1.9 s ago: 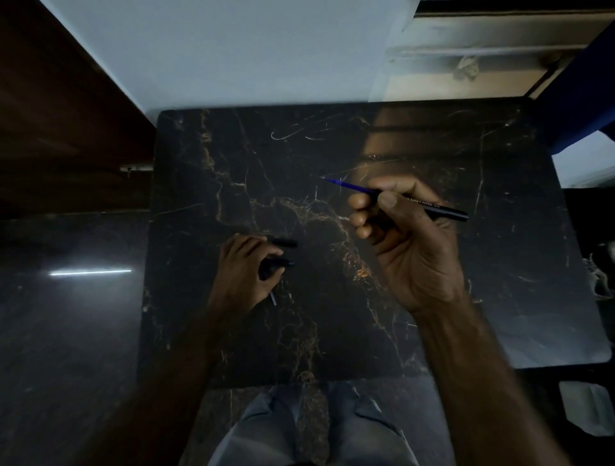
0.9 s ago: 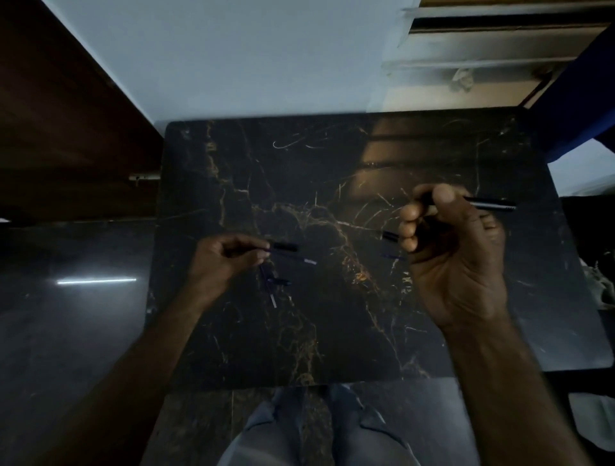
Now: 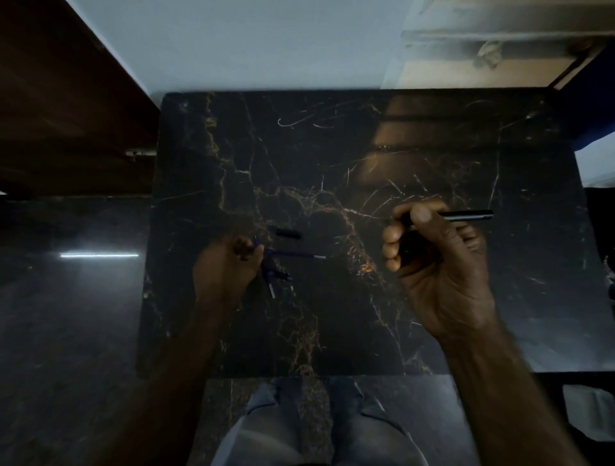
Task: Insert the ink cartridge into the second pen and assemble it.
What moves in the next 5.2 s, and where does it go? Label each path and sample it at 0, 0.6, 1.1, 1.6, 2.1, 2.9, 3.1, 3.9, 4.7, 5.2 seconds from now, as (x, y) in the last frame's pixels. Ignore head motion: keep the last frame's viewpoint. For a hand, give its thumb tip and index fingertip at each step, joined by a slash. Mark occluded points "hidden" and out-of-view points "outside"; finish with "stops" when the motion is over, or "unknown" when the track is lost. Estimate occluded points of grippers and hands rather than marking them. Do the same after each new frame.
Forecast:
black pen barrel: (449, 216) (446, 247) (408, 272) (414, 251) (483, 196) (422, 204) (410, 201) (395, 216) (470, 176) (456, 193)
blue ink cartridge: (268, 277) (262, 273) (254, 284) (267, 273) hidden hidden (381, 161) (337, 185) (388, 147) (365, 171)
blue-tipped pen grip section: (280, 276) (280, 276) (280, 276) (280, 276) hidden hidden hidden (280, 279) (309, 158) (304, 174)
left hand: (258, 245)/(250, 252) (258, 257)/(248, 264) (254, 259)/(242, 276) (242, 256)/(249, 256) (283, 134)/(288, 127) (310, 160)/(352, 160) (311, 163)/(347, 162) (283, 286)/(285, 273) (315, 170)/(320, 148) (311, 180)/(319, 166)
right hand: (410, 214)/(395, 217) (408, 249)/(393, 250) (372, 275)/(358, 278) (378, 249)/(375, 255) (443, 191)/(426, 183) (390, 196)/(373, 189) (380, 192)/(363, 184) (368, 212)/(360, 207) (436, 166)/(424, 176) (415, 180)/(407, 186)

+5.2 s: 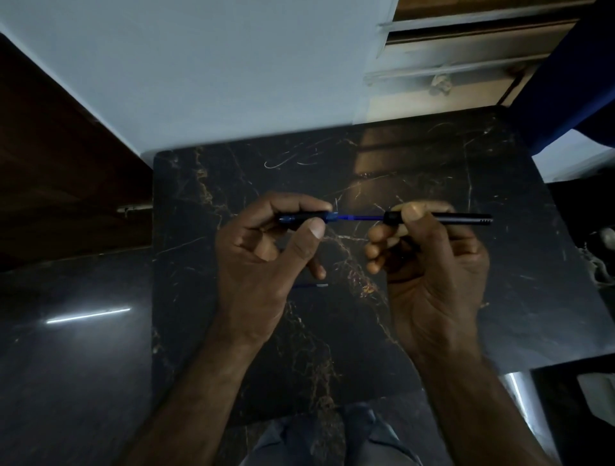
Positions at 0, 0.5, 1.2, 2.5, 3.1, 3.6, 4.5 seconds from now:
black pen barrel: (438, 218) (406, 228) (405, 237) (389, 239) (380, 241) (345, 233) (402, 250)
blue-tipped pen grip section: (307, 218) (318, 228) (326, 223) (325, 227) (308, 231) (284, 216) (348, 236)
left hand: (314, 223)/(319, 210) (329, 231)/(332, 222) (336, 230)/(342, 217) (335, 233)/(347, 219) (319, 233)/(329, 225) (295, 218)/(306, 210) (292, 261)/(293, 252)
right hand: (402, 211)/(397, 219) (371, 226)/(364, 221) (385, 216)/(364, 243) (400, 238)/(386, 251) (368, 245)/(367, 241) (347, 230)/(349, 251) (385, 251)/(384, 245)

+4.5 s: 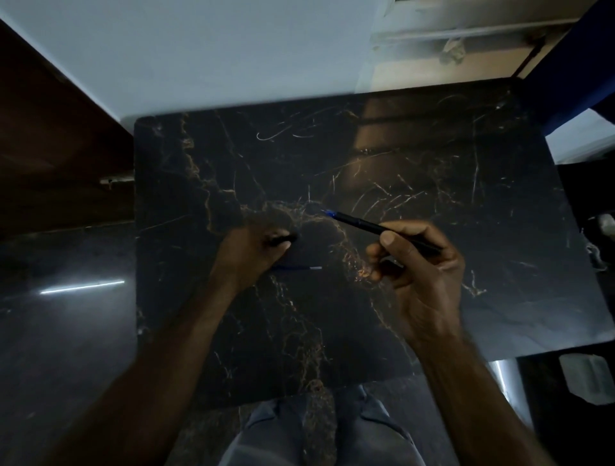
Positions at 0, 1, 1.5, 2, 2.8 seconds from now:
black pen barrel: (404, 237) (452, 214) (370, 266) (331, 257) (309, 255)
black pen cap: (283, 239) (322, 200) (296, 246) (294, 251) (277, 255)
left hand: (284, 242)/(286, 233) (329, 200)/(336, 189) (308, 248)/(312, 240) (246, 255)/(256, 251) (238, 268)/(245, 261)
right hand: (385, 238)/(385, 231) (429, 208)/(428, 206) (357, 265)/(352, 259) (327, 259)/(328, 254) (310, 259)/(311, 247)

